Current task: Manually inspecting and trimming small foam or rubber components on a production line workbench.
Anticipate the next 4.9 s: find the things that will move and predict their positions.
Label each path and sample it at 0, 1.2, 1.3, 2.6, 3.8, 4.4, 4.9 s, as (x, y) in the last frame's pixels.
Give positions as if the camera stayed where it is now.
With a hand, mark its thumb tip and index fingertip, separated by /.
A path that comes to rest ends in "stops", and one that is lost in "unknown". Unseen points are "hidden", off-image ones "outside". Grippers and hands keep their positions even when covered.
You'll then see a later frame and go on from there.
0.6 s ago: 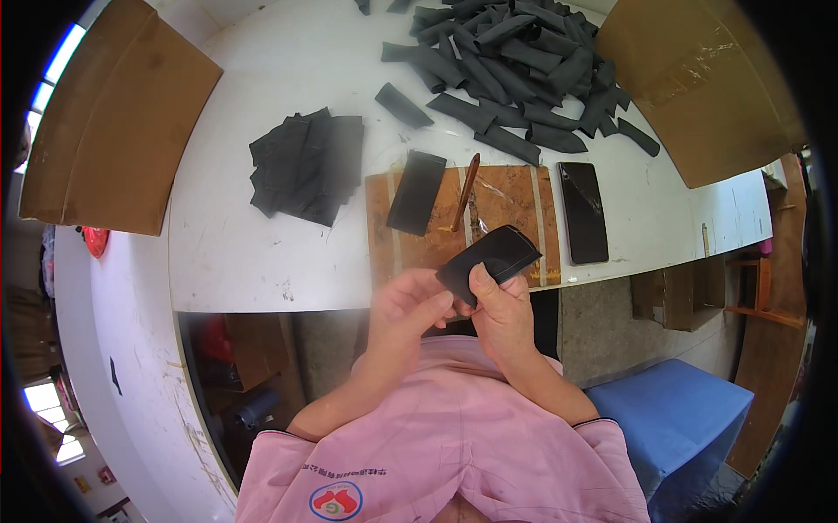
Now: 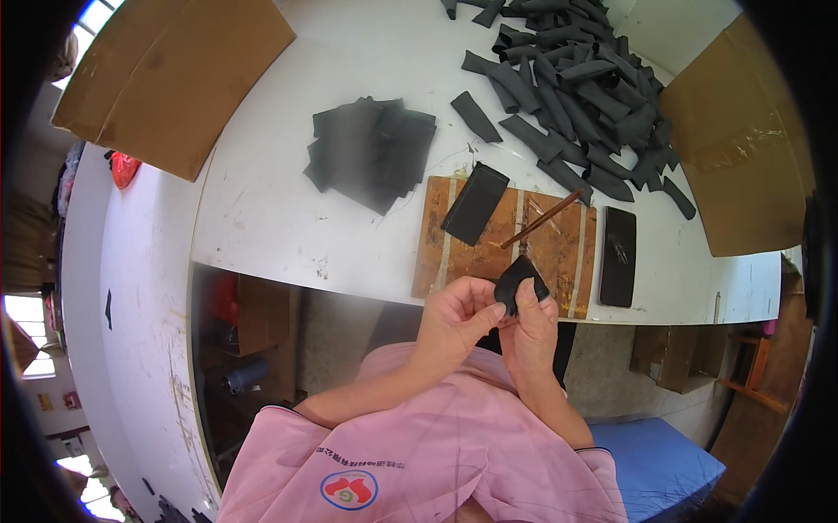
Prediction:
dark gray fabric sleeve: (520, 282) (492, 250) (477, 245) (506, 303) (538, 289) (531, 168) (514, 219)
left hand: (502, 303)/(502, 295) (487, 283)/(489, 270) (487, 280)/(488, 266) (492, 292)/(498, 267) (507, 274)/(569, 231) (497, 157)/(513, 138) (514, 225)/(509, 192)
right hand: (530, 281)/(513, 286) (508, 291)/(511, 283) (507, 286)/(508, 277) (519, 282)/(515, 295) (570, 254)/(563, 265) (548, 163)/(540, 193) (525, 200)/(516, 215)

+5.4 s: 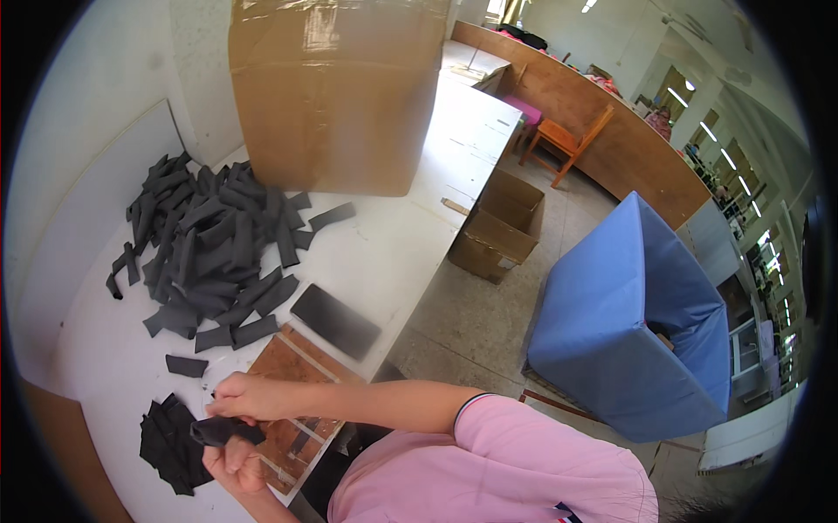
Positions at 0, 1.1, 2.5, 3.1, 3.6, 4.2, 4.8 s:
dark gray fabric sleeve: (225, 431) (248, 409) (245, 421) (257, 405) (242, 420) (179, 237) (219, 321)
dark gray fabric sleeve: (219, 404) (219, 404) (219, 404) (219, 404) (219, 404) (235, 410) (259, 446)
left hand: (201, 431)/(203, 413) (221, 425)/(218, 421) (235, 422)/(232, 414) (241, 414)/(238, 404) (194, 443)/(195, 432) (230, 427)/(213, 415) (264, 450)/(263, 446)
right hand: (211, 411)/(227, 419) (250, 425)/(256, 412) (247, 427)/(248, 411) (256, 424)/(249, 407) (247, 430)/(258, 414) (176, 299)/(206, 313) (284, 449)/(283, 441)

